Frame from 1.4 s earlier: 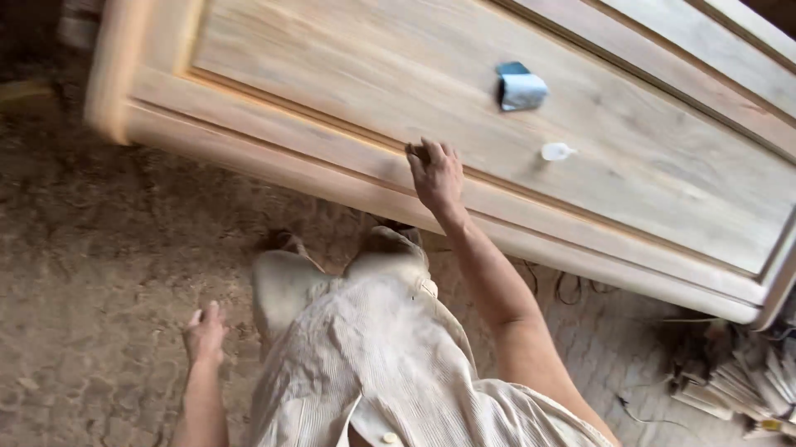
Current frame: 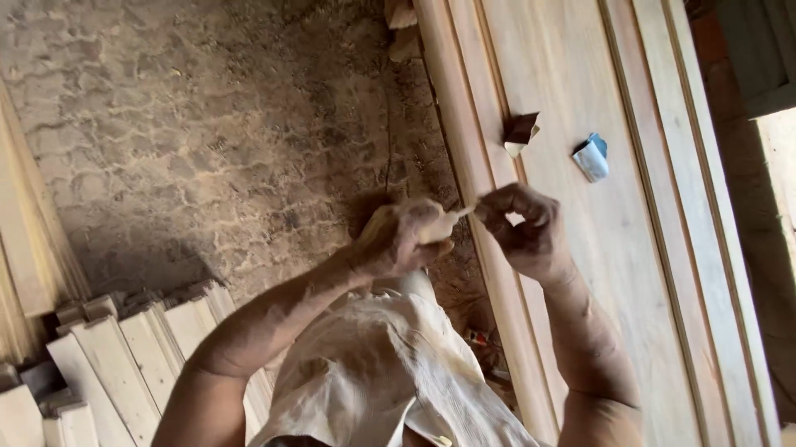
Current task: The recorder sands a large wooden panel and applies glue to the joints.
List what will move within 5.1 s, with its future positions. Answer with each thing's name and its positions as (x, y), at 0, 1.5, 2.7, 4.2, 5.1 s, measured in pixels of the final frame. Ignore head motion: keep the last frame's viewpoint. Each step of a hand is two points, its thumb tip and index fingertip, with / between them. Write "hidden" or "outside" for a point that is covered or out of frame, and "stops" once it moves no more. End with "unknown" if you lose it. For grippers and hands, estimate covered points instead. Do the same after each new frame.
small white glue bottle: (439, 226) outside outside outside outside
left hand: (453, 244)/(455, 209) outside outside outside outside
right hand: (474, 206)/(480, 205) outside (601, 2)/outside outside outside

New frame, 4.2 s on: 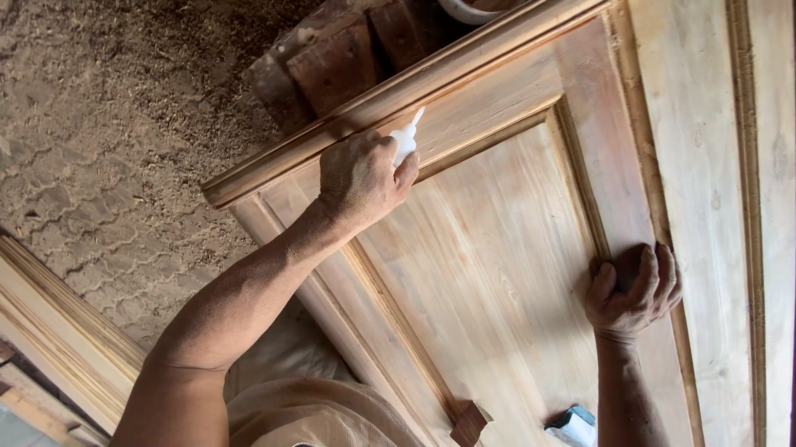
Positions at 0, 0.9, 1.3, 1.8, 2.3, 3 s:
small white glue bottle: (402, 144) (301, 199) (268, 218) (249, 227) (257, 231) (224, 239)
left hand: (412, 152)/(388, 166) (311, 204)/(292, 210) (278, 223)/(263, 230) (262, 233)/(242, 246) (263, 234)/(254, 240) (234, 247)/(222, 243)
right hand: (610, 265)/(647, 246) (603, 263)/(630, 242) (605, 263)/(626, 239) (600, 262)/(625, 240) (623, 268)/(637, 252) (648, 261)/(660, 265)

